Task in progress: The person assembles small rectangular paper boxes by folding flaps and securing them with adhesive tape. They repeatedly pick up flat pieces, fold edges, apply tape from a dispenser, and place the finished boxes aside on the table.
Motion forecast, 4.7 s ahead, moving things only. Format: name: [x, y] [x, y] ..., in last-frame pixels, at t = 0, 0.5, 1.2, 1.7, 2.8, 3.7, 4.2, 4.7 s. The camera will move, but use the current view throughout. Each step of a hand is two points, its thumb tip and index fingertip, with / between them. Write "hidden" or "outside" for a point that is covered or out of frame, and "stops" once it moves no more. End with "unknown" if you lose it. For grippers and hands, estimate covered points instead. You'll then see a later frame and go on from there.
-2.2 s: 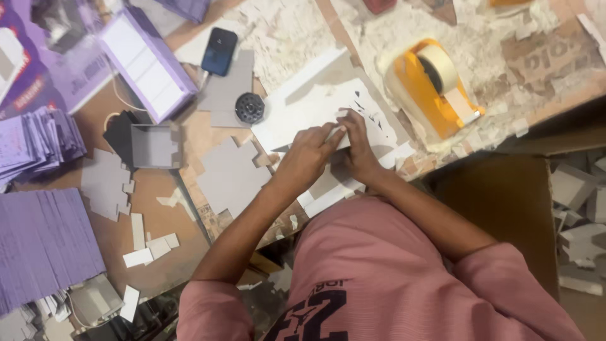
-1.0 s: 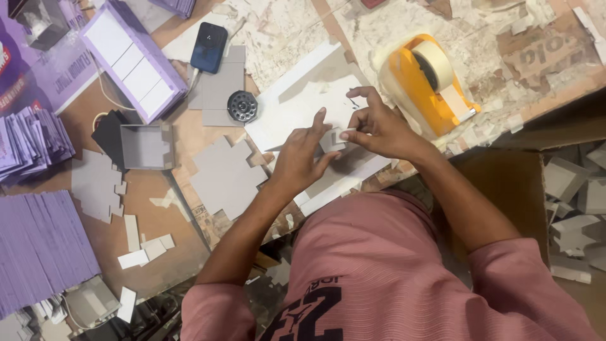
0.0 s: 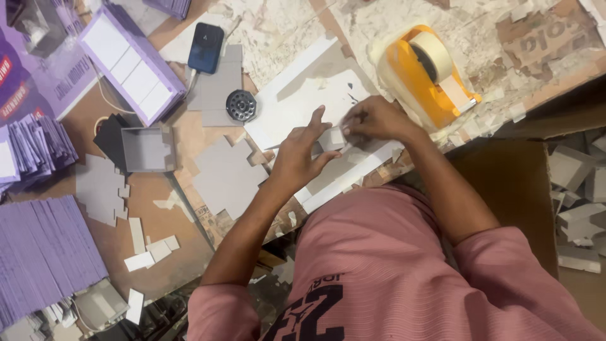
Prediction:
small grey cardboard box: [329, 141] [323, 138] [330, 124] [335, 128] [343, 128] stops
strip of masking tape: hidden hidden hidden hidden [453, 93] [397, 117] [365, 131] [359, 128]
left hand: [339, 159]/[321, 106] [334, 136]/[308, 98] [330, 113]/[296, 117] [336, 148]/[346, 114] [341, 143]/[358, 119] stops
right hand: [347, 129]/[342, 125] [346, 156]/[347, 129] [342, 151]/[342, 138] [347, 142]/[346, 139] [461, 101]/[464, 104] [493, 125]/[512, 110] [363, 139]/[387, 82] [358, 136]/[375, 90]

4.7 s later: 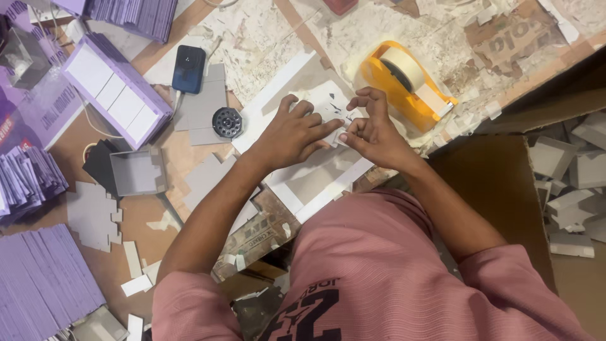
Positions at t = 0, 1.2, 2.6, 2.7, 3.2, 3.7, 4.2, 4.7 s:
small grey cardboard box: [327, 132] [319, 138] [330, 148] stops
strip of masking tape: hidden hidden [434, 101] [434, 101] [445, 101] [398, 121] [351, 141] [344, 142]
left hand: [324, 148]/[339, 123] [338, 182]/[332, 161] [331, 163]/[334, 132] [331, 162]/[334, 131] [332, 162]/[335, 131] stops
right hand: [343, 138]/[355, 93] [350, 150]/[345, 119] [486, 88]/[494, 73] [470, 92]/[481, 66] [454, 109]/[485, 70] [494, 114]/[534, 81] [356, 139]/[367, 102] [340, 148]/[349, 109]

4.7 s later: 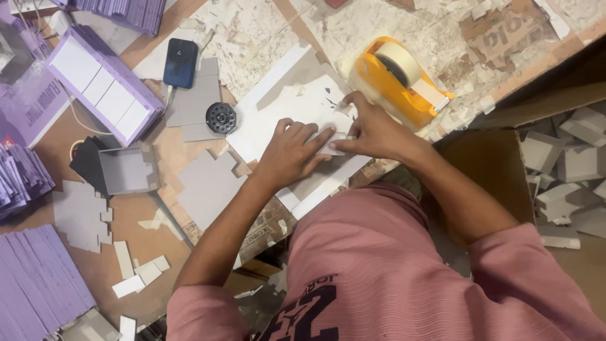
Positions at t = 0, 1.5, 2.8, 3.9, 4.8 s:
small grey cardboard box: [327, 144] [310, 145] [327, 144] [329, 139] [329, 139]
left hand: [328, 158]/[333, 129] [322, 139]/[309, 114] [336, 144]/[326, 140] [341, 131]/[330, 133] [338, 119]/[332, 127]
right hand: [334, 147]/[343, 107] [355, 152]/[355, 135] [341, 148]/[347, 132] [345, 143]/[352, 107] [339, 145]/[336, 144]

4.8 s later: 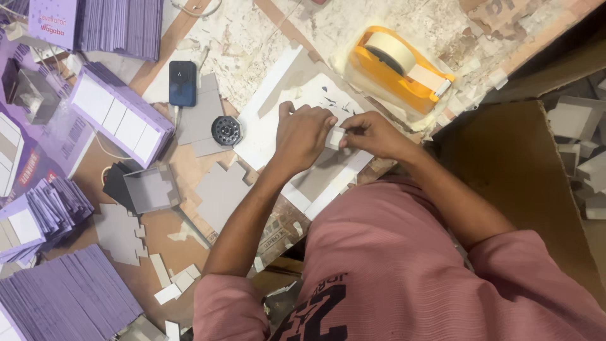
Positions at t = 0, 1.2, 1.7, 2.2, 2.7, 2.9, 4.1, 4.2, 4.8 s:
grey die-cut cardboard box blank: [223, 194] [223, 195] [219, 199] [271, 165] [264, 150] [251, 147] [297, 141] stops
left hand: [333, 119]/[330, 127] [264, 195]/[239, 168] [253, 197]/[238, 179] [264, 176]/[260, 162] [261, 163]/[255, 168] [277, 170]/[269, 169] [318, 152]/[311, 115] stops

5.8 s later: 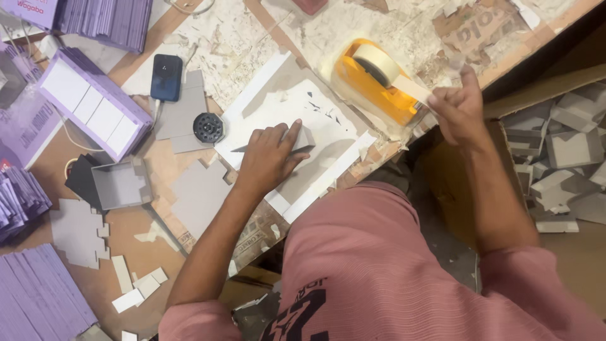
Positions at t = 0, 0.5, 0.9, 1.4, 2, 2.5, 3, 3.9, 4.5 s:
grey die-cut cardboard box blank: [291, 142] [291, 139] [288, 139] [287, 137] [294, 138] [294, 145] [309, 142] stops
strip of masking tape: [417, 92] [373, 111] [331, 129] [304, 128] [308, 133] hidden hidden hidden hidden
left hand: [306, 157]/[298, 121] [306, 155]/[298, 121] [303, 150]/[298, 118] [304, 147]/[294, 114] [305, 148]/[294, 113] [298, 127]/[279, 116] [314, 167]/[315, 136] [319, 159]/[324, 132] [319, 158]/[324, 131]
right hand: [429, 96]/[453, 63] [456, 99]/[487, 68] [332, 133]/[356, 74] [302, 131]/[301, 84] [316, 132]/[327, 91] [314, 179]/[314, 150] [329, 159]/[337, 126] [346, 131]/[351, 109] [340, 151]/[339, 121]

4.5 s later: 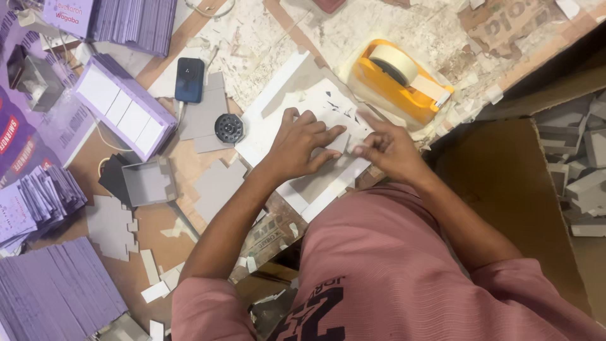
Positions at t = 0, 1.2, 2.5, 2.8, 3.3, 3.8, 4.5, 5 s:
strip of masking tape: hidden hidden hidden hidden [429, 88] [440, 97] [346, 137] [333, 133]
left hand: [337, 156]/[343, 129] [335, 160]/[337, 135] [326, 157]/[326, 131] [326, 156]/[327, 130] [327, 154]/[328, 130] [327, 155]/[328, 131] [329, 155]/[330, 130] [328, 154]/[322, 127]
right hand: [359, 149]/[359, 118] [355, 130]/[356, 120] [440, 80]/[438, 87] [459, 104]/[456, 106] [437, 99]/[457, 47] [459, 107]/[481, 69] [351, 135]/[366, 78] [333, 136]/[337, 99]

